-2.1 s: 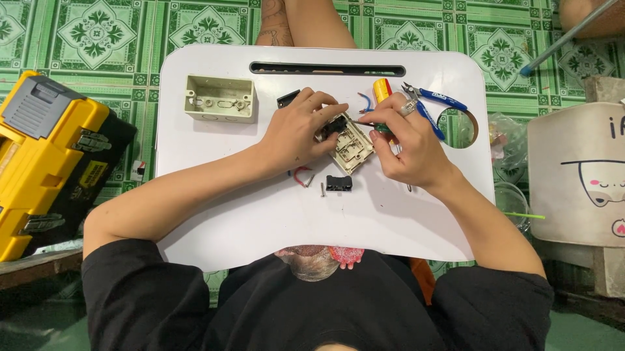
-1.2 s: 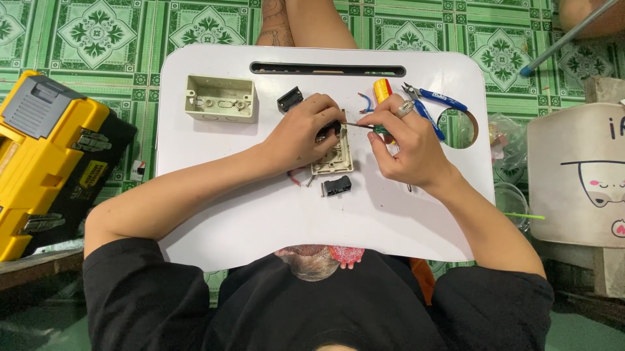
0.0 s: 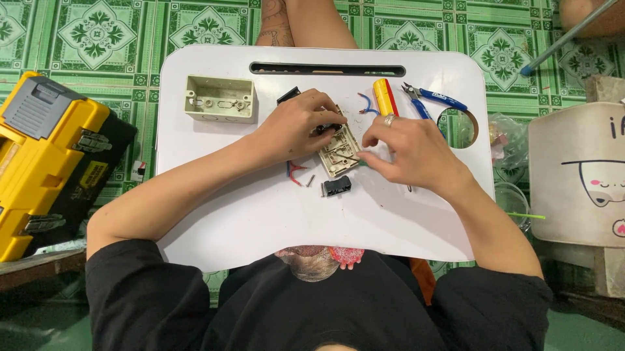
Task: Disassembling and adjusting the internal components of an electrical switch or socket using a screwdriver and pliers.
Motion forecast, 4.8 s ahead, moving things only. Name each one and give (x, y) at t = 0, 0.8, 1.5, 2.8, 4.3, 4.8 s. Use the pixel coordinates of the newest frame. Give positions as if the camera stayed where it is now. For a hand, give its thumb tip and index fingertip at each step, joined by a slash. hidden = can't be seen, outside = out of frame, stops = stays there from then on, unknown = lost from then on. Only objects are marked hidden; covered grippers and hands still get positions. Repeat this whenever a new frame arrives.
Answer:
small green screwdriver: (362, 163) (345, 177) stops
large yellow and red screwdriver: (388, 105) (390, 122) (431, 119) (319, 39) (417, 104) (395, 130)
beige switch plate with black module: (338, 147) (337, 146) (359, 152) (357, 156) (335, 140) (338, 138)
left hand: (330, 129)/(340, 122) (328, 130)/(340, 121) (353, 137)/(366, 125) (365, 141)/(358, 131) (347, 111)/(341, 112) (334, 105)/(330, 111)
right hand: (366, 154)/(370, 146) (386, 139)/(401, 111) (432, 142)/(423, 114) (318, 58)/(331, 32) (413, 107)/(428, 90) (381, 135)/(400, 122)

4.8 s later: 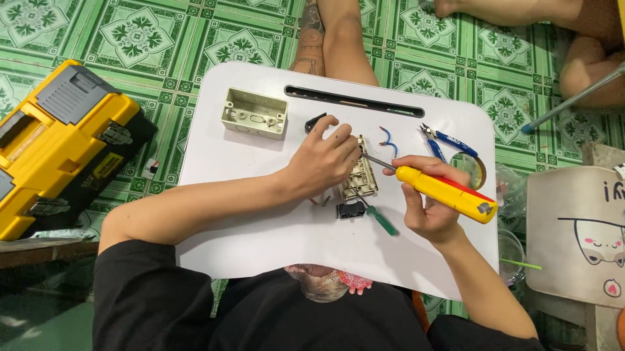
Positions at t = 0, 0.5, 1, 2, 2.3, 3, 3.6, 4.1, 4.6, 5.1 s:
large yellow and red screwdriver: (430, 185) (451, 168) (443, 167) (429, 169) (433, 167) (442, 147) (438, 145) (440, 147) (452, 153) (454, 159)
beige switch plate with black module: (355, 173) (352, 174) (360, 170) (372, 169) stops
left hand: (356, 142)/(351, 147) (322, 157)/(369, 141) (335, 174)/(370, 142) (355, 178)/(362, 162) (354, 178)/(362, 164) (353, 177)/(362, 163) (353, 176)/(362, 162) (353, 176)/(362, 161) (365, 178)/(366, 165) (365, 167)/(358, 163)
right hand: (401, 179)/(421, 170) (433, 165)/(443, 148) (420, 168)/(433, 147) (403, 169)/(420, 142) (408, 166)/(424, 139) (438, 143)/(435, 131) (434, 141)/(433, 129) (429, 147)/(434, 131) (440, 153)/(443, 134) (441, 161)/(446, 139)

